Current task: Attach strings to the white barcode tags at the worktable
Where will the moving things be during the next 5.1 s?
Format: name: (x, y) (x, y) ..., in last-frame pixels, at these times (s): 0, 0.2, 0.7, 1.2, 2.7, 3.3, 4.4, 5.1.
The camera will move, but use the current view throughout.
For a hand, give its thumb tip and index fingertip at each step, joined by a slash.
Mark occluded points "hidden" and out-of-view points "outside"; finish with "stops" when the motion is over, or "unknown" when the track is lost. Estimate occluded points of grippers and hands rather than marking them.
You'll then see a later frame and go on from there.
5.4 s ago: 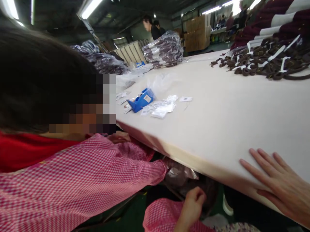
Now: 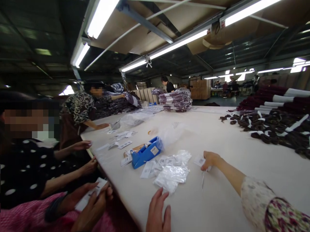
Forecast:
white barcode tag with string: (201, 161) (202, 163) (203, 195) (201, 190) (205, 189) (204, 188) (211, 180) (218, 171)
left hand: (168, 209)/(170, 196) (174, 199)/(177, 189) (197, 192)/(193, 175) (197, 191)/(203, 191) (179, 181)/(184, 182) (174, 168)/(174, 172) (174, 158)/(173, 160) (184, 160)/(181, 154)
right hand: (204, 161)/(205, 158) (205, 164)/(205, 161) (210, 191)/(207, 192) (241, 183)/(227, 174) (218, 193)/(208, 189) (217, 192)/(207, 189) (220, 182)/(214, 181) (222, 171)/(216, 173)

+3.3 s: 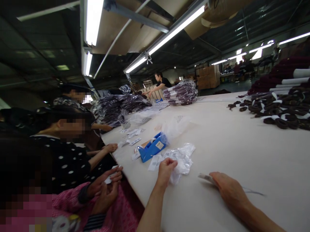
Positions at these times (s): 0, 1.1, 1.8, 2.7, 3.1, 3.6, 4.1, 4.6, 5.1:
white barcode tag with string: (206, 178) (213, 171) (218, 162) (224, 160) (224, 160) (242, 156) (232, 166) (239, 166) (238, 189)
small clear plastic sleeve: hidden hidden hidden (198, 166) (194, 168) (203, 174) (210, 179) (217, 202) (222, 215)
left hand: (177, 160)/(176, 164) (174, 151)/(174, 153) (183, 153)/(180, 147) (199, 169)/(199, 164) (193, 164)/(194, 167) (204, 166)/(201, 171) (207, 171)/(208, 166) (214, 198)/(207, 188) (220, 208)/(210, 191)
right hand: (219, 182)/(209, 179) (221, 173)/(216, 171) (221, 163)/(217, 164) (223, 161)/(221, 160) (222, 163)/(222, 161) (238, 150)/(236, 154) (227, 164)/(228, 167) (248, 166)/(238, 169) (249, 187)/(231, 181)

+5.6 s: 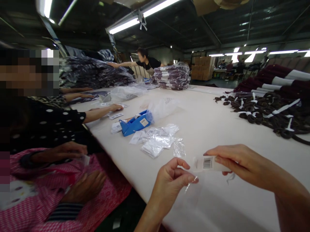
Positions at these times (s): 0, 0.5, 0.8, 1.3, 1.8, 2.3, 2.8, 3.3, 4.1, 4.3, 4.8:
white barcode tag with string: (210, 163) (211, 167) (208, 165) (207, 166) (208, 169) (208, 172) (197, 171) (186, 190) (184, 192) (185, 190) (182, 196)
small clear plastic sleeve: (191, 187) (194, 186) (192, 193) (195, 189) (196, 187) (199, 185) (192, 193) (184, 198) (182, 201) (184, 194) (182, 196)
left hand: (195, 178)/(188, 171) (200, 177)/(195, 173) (198, 172)/(198, 175) (194, 168)/(197, 175) (195, 167)/(197, 175) (198, 173)/(201, 180) (194, 168)/(193, 176) (188, 170)/(188, 176) (186, 172)/(187, 175) (184, 174)/(186, 175) (184, 173)/(184, 176)
right hand: (216, 160)/(204, 161) (218, 163)/(207, 166) (217, 161)/(210, 167) (217, 161)/(208, 166) (219, 166)/(206, 170) (214, 167)/(204, 174) (205, 157)/(202, 159) (195, 170)/(195, 177) (193, 172)/(190, 177) (194, 170)/(191, 175) (189, 172)/(188, 180)

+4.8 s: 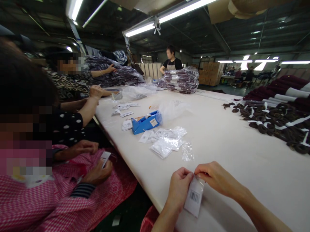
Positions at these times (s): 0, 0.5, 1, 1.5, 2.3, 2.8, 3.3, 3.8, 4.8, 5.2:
white barcode tag with string: (195, 196) (186, 203) (131, 147) (133, 140) (129, 139) stops
small clear plastic sleeve: (195, 196) (185, 204) (132, 147) (133, 140) (129, 139) stops
small clear plastic sleeve: (187, 152) (187, 152) (187, 152) (185, 154) (187, 159) (187, 160) (188, 155) stops
white barcode tag with string: hidden hidden hidden hidden hidden hidden hidden (147, 122) (207, 162) (214, 164)
left hand: (194, 174)/(193, 178) (190, 184)/(189, 178) (135, 145)/(136, 148) (132, 139)/(129, 141) (153, 140)/(156, 138) (149, 135)/(146, 134) unknown
right hand: (200, 174)/(199, 182) (194, 179)/(192, 180) (171, 147)/(168, 145) (182, 153)/(179, 153) (191, 165)/(187, 157) (193, 165)/(189, 160) (192, 166)/(188, 160) (192, 164)/(188, 157) (211, 166)/(202, 170) (221, 168)/(218, 172)

